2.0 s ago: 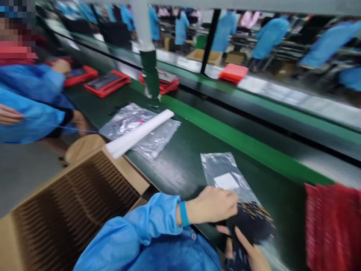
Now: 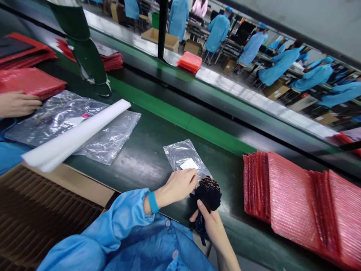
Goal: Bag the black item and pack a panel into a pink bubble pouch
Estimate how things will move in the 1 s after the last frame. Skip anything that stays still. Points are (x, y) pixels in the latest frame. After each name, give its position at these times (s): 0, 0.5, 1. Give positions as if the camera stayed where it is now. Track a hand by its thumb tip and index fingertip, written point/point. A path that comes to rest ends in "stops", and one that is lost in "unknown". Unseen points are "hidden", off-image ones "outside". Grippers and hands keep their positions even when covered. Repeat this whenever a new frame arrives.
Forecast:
bundle of black flex cables: (205, 205) (209, 218) (208, 220)
left hand: (195, 175)/(193, 182) (196, 180)/(193, 184) (194, 190)/(195, 189)
right hand: (198, 199)/(192, 220) (200, 212)/(191, 205) (197, 212)/(188, 218)

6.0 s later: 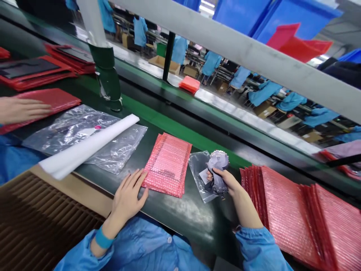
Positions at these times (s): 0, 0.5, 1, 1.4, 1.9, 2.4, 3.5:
bundle of black flex cables: (218, 170) (222, 171) (210, 170) (212, 170) (209, 168) (208, 169) (201, 171)
right hand: (210, 169)/(209, 171) (213, 168)/(211, 170) (204, 171)/(205, 169) (209, 173)/(221, 162) (209, 175)/(213, 165) (211, 177)/(212, 166) (199, 174)/(199, 162)

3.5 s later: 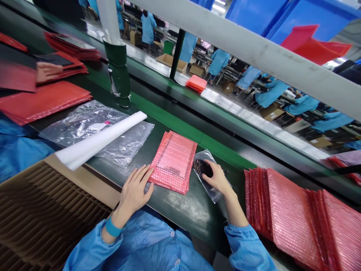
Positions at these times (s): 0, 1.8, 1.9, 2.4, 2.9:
bundle of black flex cables: (205, 170) hidden (215, 173) (218, 175) (222, 178)
pink bubble pouch: (175, 161) (175, 161) (175, 161) (179, 164) (188, 164)
stack of filled pink bubble pouches: (173, 163) (173, 163) (173, 163) (173, 163) (186, 163)
left hand: (151, 182)/(155, 167) (154, 183)/(155, 165) (154, 183)/(156, 168) (156, 169)/(155, 163) (184, 168)/(181, 164)

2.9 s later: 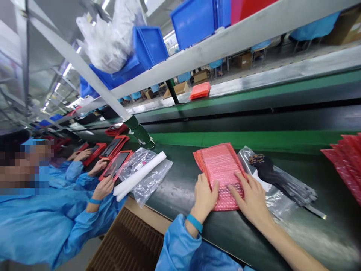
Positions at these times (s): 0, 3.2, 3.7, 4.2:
pink bubble pouch: (222, 175) (188, 183) (198, 209) (202, 215)
stack of filled pink bubble pouches: (217, 175) (191, 182) stops
black-framed display panel: hidden (241, 218) (240, 211) (239, 204)
left hand: (215, 180)/(211, 177) (138, 186)/(145, 179) (171, 178)/(169, 174) (186, 213)/(181, 195)
right hand: (232, 185)/(235, 173) (272, 233)/(275, 228) unknown

